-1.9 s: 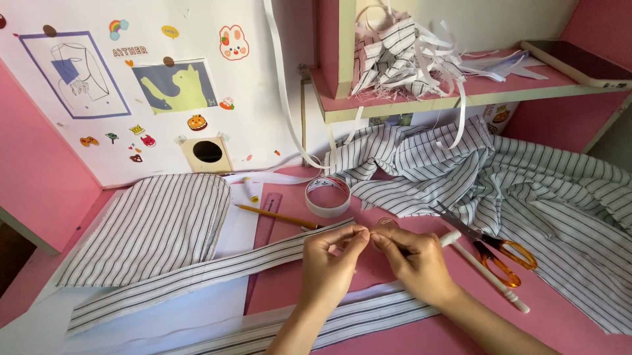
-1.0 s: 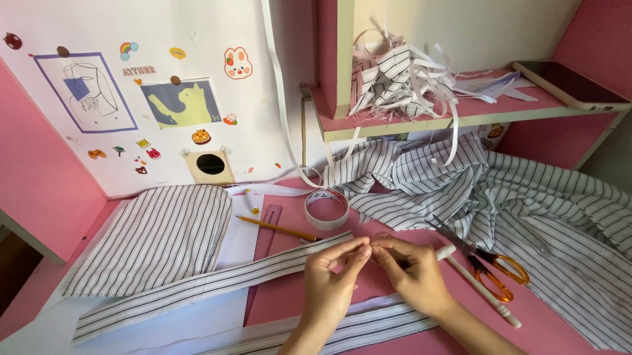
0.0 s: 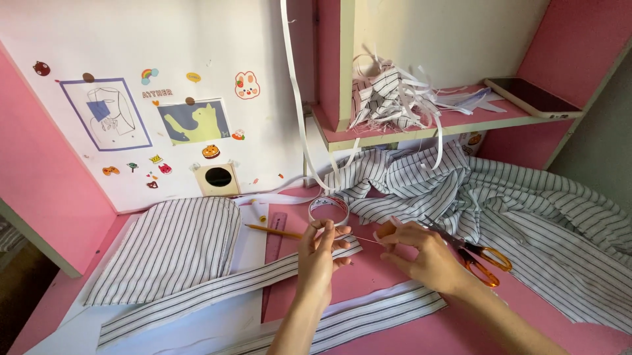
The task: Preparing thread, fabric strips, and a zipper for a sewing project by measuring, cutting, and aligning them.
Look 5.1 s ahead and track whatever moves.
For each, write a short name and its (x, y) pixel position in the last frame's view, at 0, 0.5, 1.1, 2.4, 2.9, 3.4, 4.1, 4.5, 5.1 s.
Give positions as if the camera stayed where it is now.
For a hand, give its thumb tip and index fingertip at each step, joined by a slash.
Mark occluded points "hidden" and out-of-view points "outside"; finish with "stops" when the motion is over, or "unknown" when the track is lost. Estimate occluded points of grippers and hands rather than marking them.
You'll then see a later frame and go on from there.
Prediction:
spool of orange thread: (383, 237) (380, 250) (370, 255) (384, 254) (421, 255) (436, 260) (445, 258) (448, 261) (451, 272)
length of thin thread: (363, 239) (358, 238) (355, 237) (369, 239) hidden hidden (376, 249) (380, 241) (306, 321)
left hand: (331, 222)/(335, 228) (327, 222)/(329, 226) (315, 221)/(318, 225) (304, 228)/(310, 230) (274, 225)/(279, 225) (229, 237)/(229, 235) (163, 262)/(158, 265) (152, 263)/(152, 266) (124, 350)/(128, 349)
right hand: (382, 259)/(379, 243) (372, 262)/(371, 244) (383, 248)/(375, 250) (420, 221)/(429, 219) (445, 214)/(457, 210) (462, 211)/(476, 210) (481, 209)/(495, 206) (486, 208)/(500, 215) (468, 231)/(487, 249)

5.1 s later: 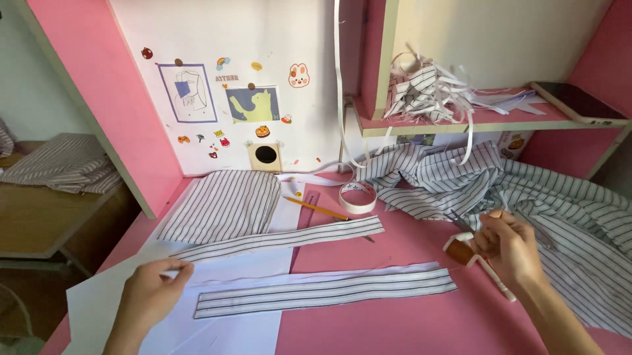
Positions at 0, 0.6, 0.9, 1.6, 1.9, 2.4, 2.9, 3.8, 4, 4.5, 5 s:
spool of orange thread: (460, 252) (459, 257) (460, 257) (488, 285) (491, 287) (491, 282) (491, 273) (469, 255) (460, 253) stops
orange-handled scissors: (464, 225) (464, 225) (464, 225) (464, 225) (464, 225) (464, 225) (464, 225) (464, 225) (464, 225) (524, 226) (533, 236)
length of thin thread: (326, 270) (321, 282) (314, 281) (334, 250) (439, 237) (476, 240) (453, 226) (418, 215) (414, 209) (433, 230) (436, 232)
left hand: (189, 267)/(190, 269) (170, 288)/(175, 292) (168, 284)/(170, 289) (142, 256)/(141, 258) (163, 245)/(145, 228) (476, 241)/(456, 243) (434, 216)/(443, 235) (442, 226)/(443, 229) (437, 220)/(439, 224) (428, 215)/(431, 218) (428, 213)/(431, 215)
right hand: (482, 218)/(496, 234) (485, 230)/(491, 246) (483, 231)/(490, 246) (512, 209)/(527, 225) (497, 203)/(511, 218) (485, 199)/(496, 218) (494, 198)/(504, 213) (485, 211)/(486, 220) (504, 240)/(497, 237) (515, 254)/(511, 247) (527, 273)/(522, 281)

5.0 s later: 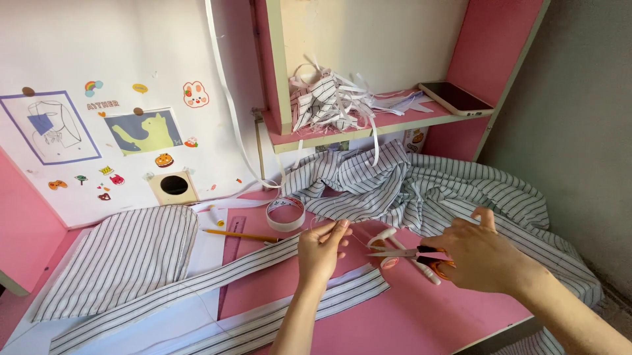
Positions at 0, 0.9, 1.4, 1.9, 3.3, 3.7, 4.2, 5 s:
spool of orange thread: (382, 252) (382, 252) (374, 254) (375, 253) (314, 211) (313, 218) stops
orange-handled scissors: (420, 253) (416, 248) (402, 248) (378, 254) (311, 202) (321, 201) (365, 201) (346, 213)
length of thin thread: (357, 239) (350, 232) (340, 232) (293, 212) hidden hidden hidden hidden
left hand: (346, 221)/(350, 222) (326, 213)/(333, 214) (324, 213)/(326, 210) (321, 211)/(323, 209) (244, 219)/(249, 217) (256, 216)/(262, 216) (318, 216)/(322, 217) (331, 216)/(332, 213)
right hand: (440, 262)/(437, 270) (425, 265)/(419, 236) (411, 265)/(404, 239) (397, 258)/(387, 245) (307, 214)/(317, 198) (318, 210)/(327, 192) (347, 210)/(356, 203) (332, 233)/(344, 201)

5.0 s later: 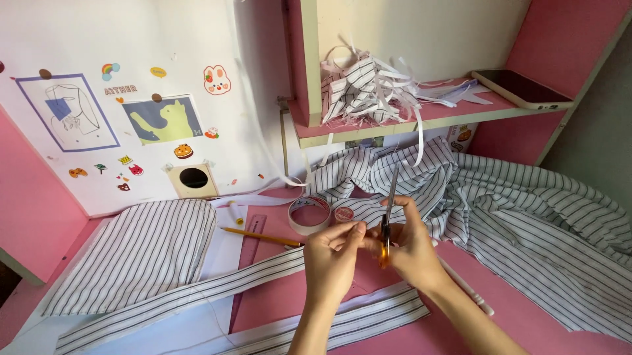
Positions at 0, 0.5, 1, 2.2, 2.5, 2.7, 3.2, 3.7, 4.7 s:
orange-handled scissors: (386, 229) (376, 248) (376, 250) (521, 286) (508, 284) stops
striped fabric strip: (336, 330) (336, 330) (336, 330) (336, 330) (336, 330) (336, 330) outside outside outside
length of thin thread: hidden (213, 314) (215, 318) hidden hidden hidden hidden outside hidden
left hand: (363, 226)/(365, 222) (335, 220)/(338, 216) (335, 222)/(341, 221) (354, 225)/(360, 225) (340, 219)/(339, 214) (324, 246)/(323, 248) (43, 210)/(55, 208) (106, 206)/(115, 190) (124, 280)/(145, 271)
right hand: (363, 246)/(380, 208) (361, 265)/(359, 257) (358, 267)/(358, 259) (536, 302)/(532, 303) (538, 303)/(514, 271) (494, 270)/(491, 257) (407, 322)/(409, 319) (439, 345)/(459, 352) (419, 341)/(417, 321)

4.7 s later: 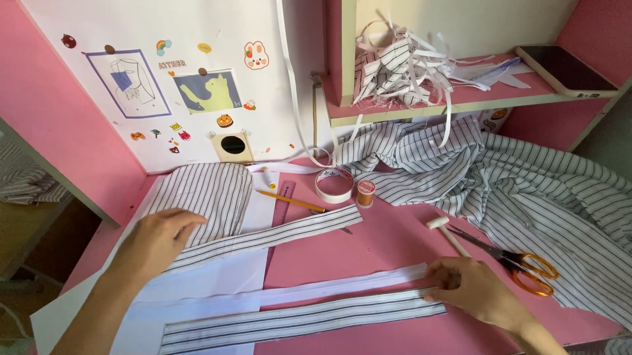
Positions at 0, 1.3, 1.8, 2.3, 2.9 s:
long white tape strip: (291, 79) (291, 79) (297, 34) (306, 41) (399, 147)
left hand: (190, 228)/(206, 223) (259, 29)/(267, 29) outside outside (407, 156)/(391, 184)
right hand: (423, 296)/(423, 281) (402, 233)/(401, 225) unknown

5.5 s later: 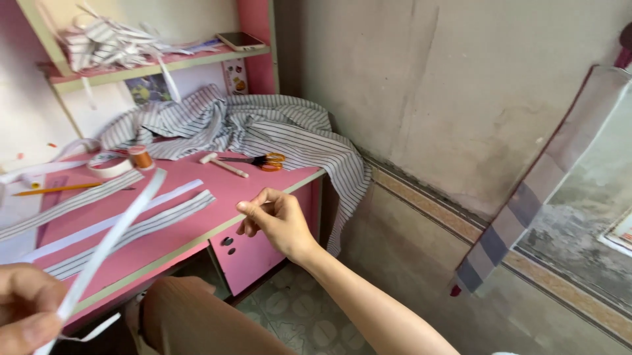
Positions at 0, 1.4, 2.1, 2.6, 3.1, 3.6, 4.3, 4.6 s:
long white tape strip: (89, 271) (62, 234) (140, 245) (142, 267) (108, 251) (100, 244) (173, 273) (235, 260)
left hand: (65, 321)/(67, 316) (60, 237)/(58, 248) (120, 241)/(111, 255) (114, 269)/(105, 283) (85, 268)/(107, 256) outside/(17, 286) unknown
right hand: (243, 203)/(254, 216) (261, 235)/(237, 204) (186, 211)/(180, 207) (177, 229)/(176, 224) (179, 205)/(180, 213) (171, 194)/(178, 203) (207, 181)/(216, 182) (242, 165)/(254, 173)

